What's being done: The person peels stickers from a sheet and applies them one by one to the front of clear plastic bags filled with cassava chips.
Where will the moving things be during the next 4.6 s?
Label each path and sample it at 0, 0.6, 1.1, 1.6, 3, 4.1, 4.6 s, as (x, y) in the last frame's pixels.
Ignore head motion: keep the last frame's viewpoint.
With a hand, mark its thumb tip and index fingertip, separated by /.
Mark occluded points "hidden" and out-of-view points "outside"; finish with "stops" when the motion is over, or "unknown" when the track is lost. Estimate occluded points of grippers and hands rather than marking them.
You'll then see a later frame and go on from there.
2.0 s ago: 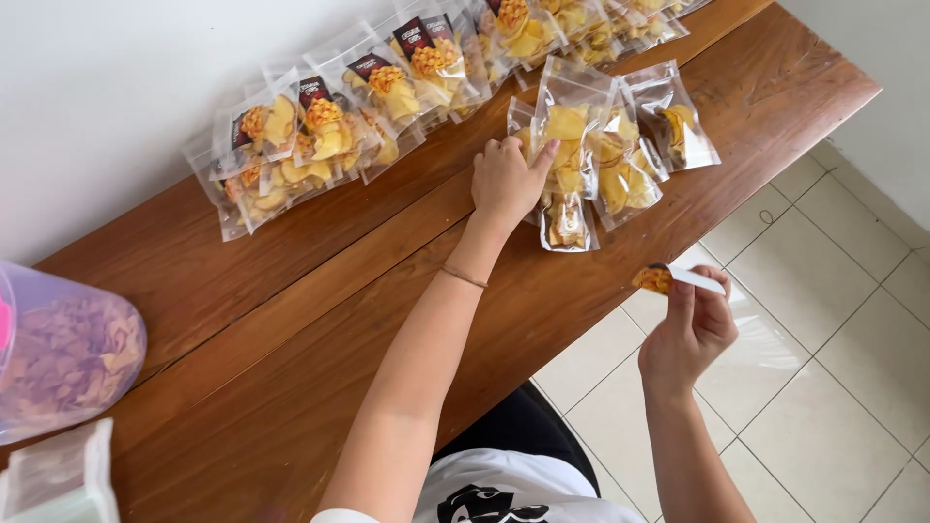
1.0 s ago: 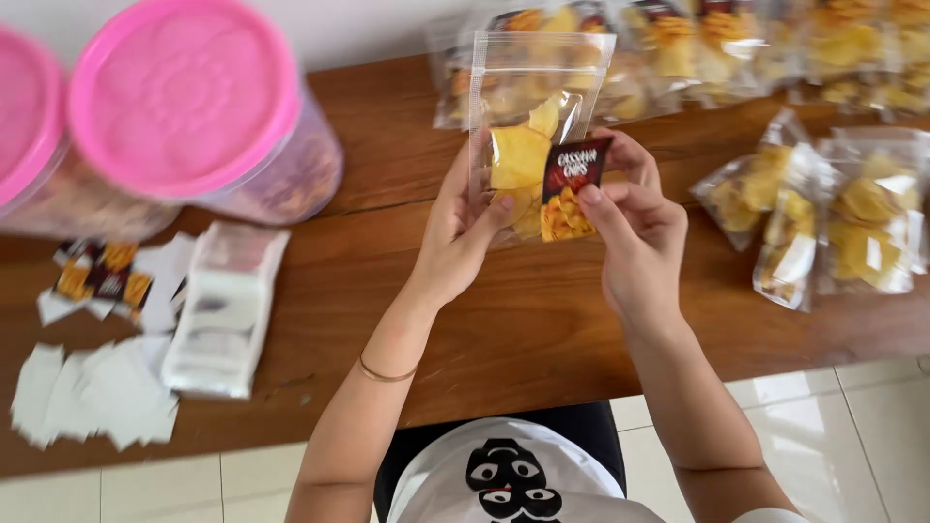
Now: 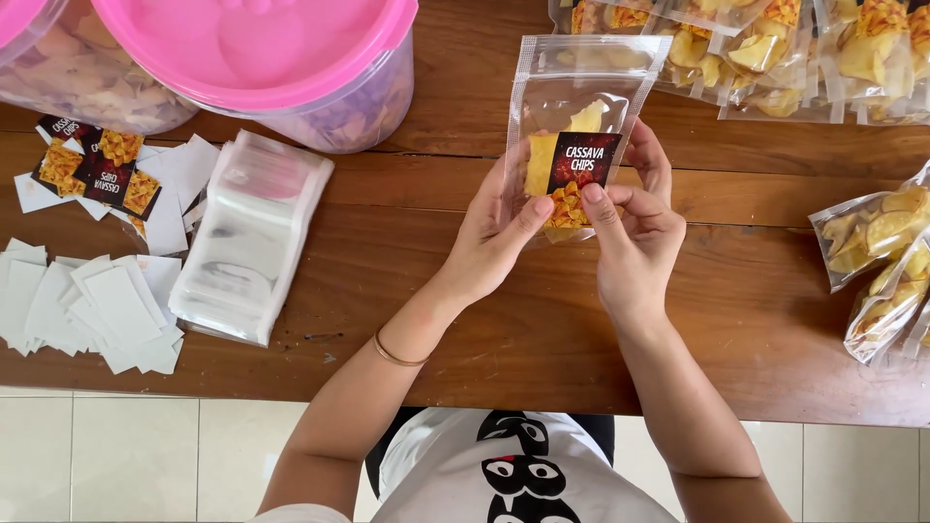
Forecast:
clear bag of cassava chips: (577, 134) (575, 134) (574, 132) (574, 133) (584, 194) (874, 47) outside
cassava chips sticker: (578, 179) (571, 178) (571, 186) (569, 185) (576, 213) (901, 11) outside
left hand: (555, 201)/(546, 131) (577, 219)/(544, 134) (575, 223)/(544, 138) (563, 218)/(551, 154) (592, 257)/(570, 218) (771, 107)/(727, 25) (766, 1)/outside
right hand: (583, 180)/(581, 201) (582, 179)/(579, 195) (578, 183)/(581, 195) (572, 182)/(608, 187) (624, 148)/(599, 172) outside/(920, 97) outside

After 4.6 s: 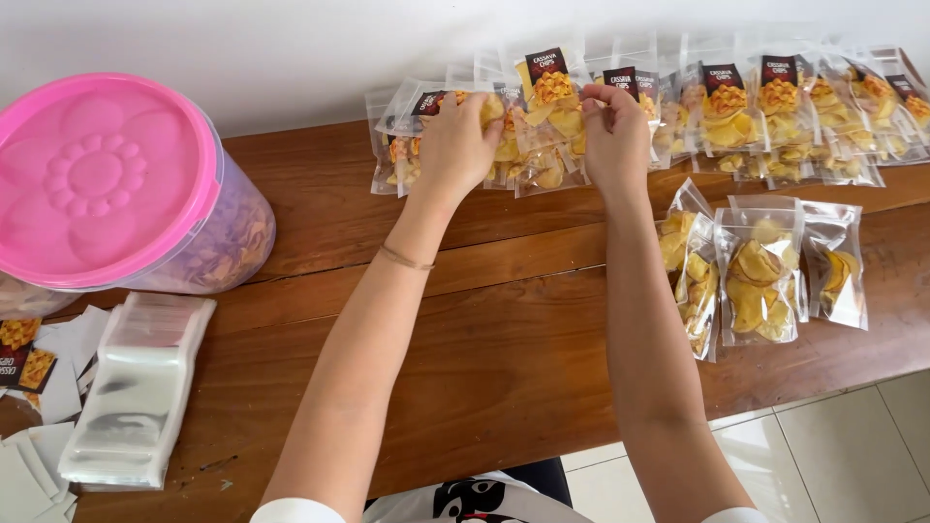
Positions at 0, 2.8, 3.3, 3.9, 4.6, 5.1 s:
clear bag of cassava chips: (549, 87) hidden hidden hidden (502, 154) (502, 154)
cassava chips sticker: (549, 77) hidden hidden hidden (487, 141) (487, 141)
cassava chips sticker: hidden (51, 354) (51, 354) outside (395, 285) (400, 297)
right hand: (592, 102)/(581, 95) (76, 367)/(46, 340) (86, 371)/(48, 337) (2, 351)/outside (404, 283)/(409, 296) (433, 280)/(432, 261)

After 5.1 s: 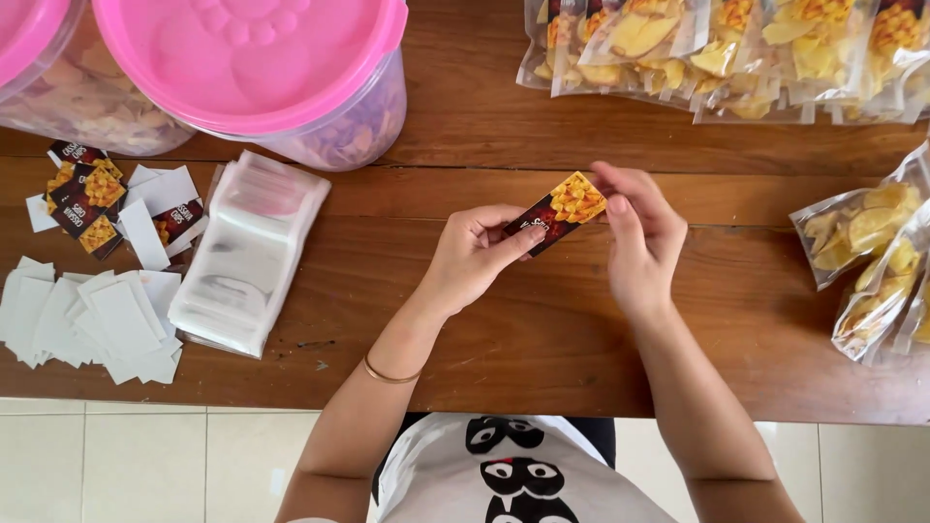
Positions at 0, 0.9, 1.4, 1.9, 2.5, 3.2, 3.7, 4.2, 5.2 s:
cassava chips sticker: (555, 214) (505, 216) (501, 221) (505, 223) (510, 225) (512, 224) (511, 224) (506, 222) (514, 220)
left hand: (544, 231)/(544, 218) (532, 243)/(526, 232) (537, 252)/(523, 231) (534, 254)/(519, 233) (539, 252)/(535, 233) (535, 254)/(529, 229) (539, 259)/(528, 228) (540, 257)/(523, 228) (537, 251)/(527, 217)
right hand: (604, 200)/(601, 176) (547, 253)/(536, 253) (548, 258)/(546, 253) (542, 250)/(543, 256) (546, 264)/(539, 266) (553, 267)/(549, 268) stops

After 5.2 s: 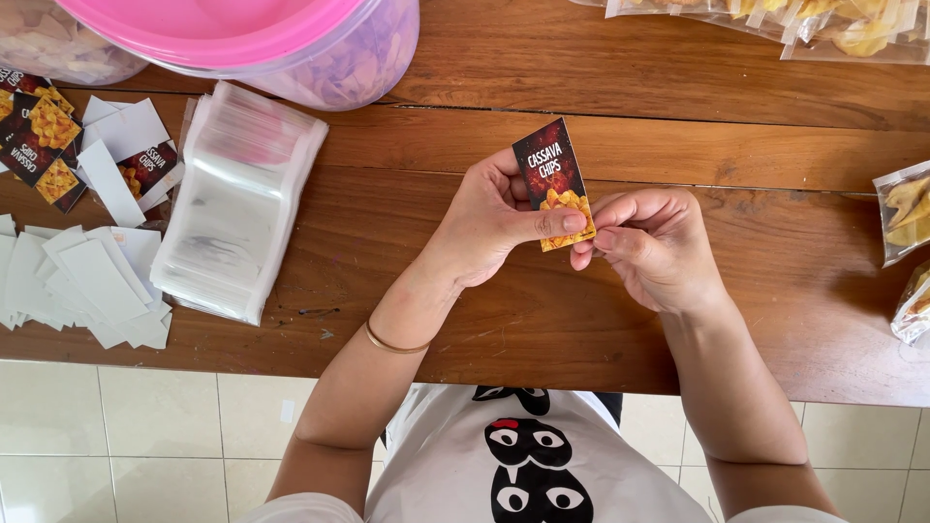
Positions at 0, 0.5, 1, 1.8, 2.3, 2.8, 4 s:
cassava chips sticker: (555, 185) (583, 180) (635, 139) (617, 140) (599, 131) (506, 150) (565, 160)
white sticker backing paper: hidden hidden hidden (611, 144) (574, 141) (525, 134) (110, 293)
left hand: (582, 225)/(569, 180) (595, 220)/(537, 114) (600, 215)/(602, 188) (569, 187)/(567, 188) (518, 159)/(523, 153) (510, 150)/(535, 137) (548, 190)/(553, 198)
right hand: (594, 238)/(594, 236) (600, 222)/(604, 225) (606, 196)/(610, 196) (583, 198)/(617, 168) (649, 163)/(654, 164) (516, 169)/(483, 141) (634, 177)/(642, 151)

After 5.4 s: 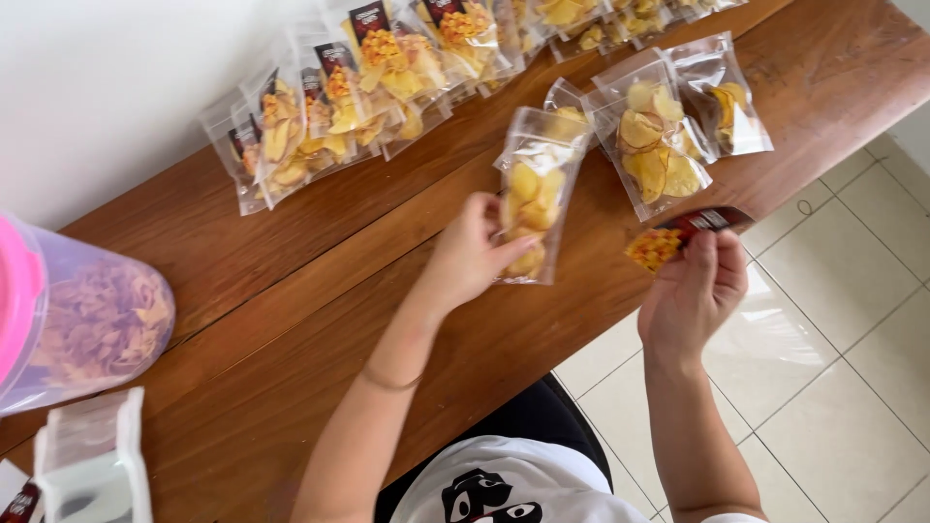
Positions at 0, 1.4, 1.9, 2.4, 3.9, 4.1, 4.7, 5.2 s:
cassava chips sticker: (686, 237) (285, 304) (282, 305) (286, 304) (295, 319) (293, 320) (297, 336) (298, 329)
clear bag of cassava chips: (535, 196) (211, 292) (217, 289) (218, 298) (246, 317) (245, 323) (251, 340) (251, 335)
left hand: (532, 242)/(501, 205) (264, 324)/(257, 281) (280, 329)/(264, 282) (289, 330)/(270, 288) (281, 329)/(285, 301) (272, 328)/(283, 301) (279, 344)/(279, 315) (277, 336)/(283, 310)
right hand: (709, 234)/(699, 239) (282, 290)/(302, 301) (285, 286)/(306, 297) (281, 290)/(303, 294) (285, 302)/(310, 258) (286, 278)/(302, 258) (287, 301)/(317, 269) (290, 281)/(298, 261)

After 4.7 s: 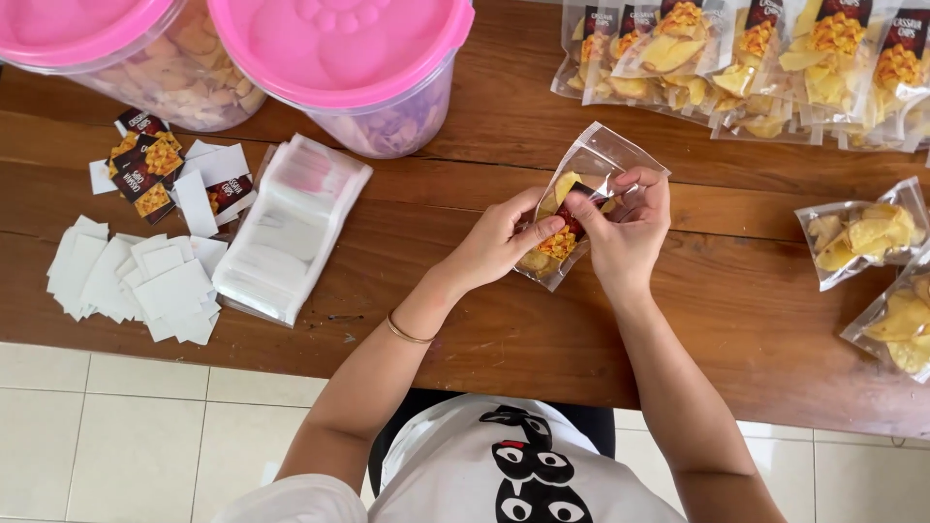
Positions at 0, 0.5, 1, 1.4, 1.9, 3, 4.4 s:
cassava chips sticker: (567, 224) (574, 219) (543, 174) (545, 162) outside hidden hidden
clear bag of cassava chips: (584, 206) (587, 204) (544, 162) (541, 148) outside hidden hidden
cassava chips sticker: (217, 164) (217, 164) (217, 164) (217, 164) (217, 164) (217, 164) (264, 154)
left hand: (564, 221)/(573, 196) (567, 213)/(577, 194) (544, 171)/(554, 157) (569, 194)/(550, 148) (778, 51)/outside (513, 150)/(516, 158) (445, 395)/(451, 386)
right hand: (579, 188)/(625, 182) (599, 175)/(620, 164) (552, 207)/(618, 123) (566, 182)/(570, 168) (851, 44)/(847, 25) (725, 167)/(719, 138) (214, 163)/(221, 155)

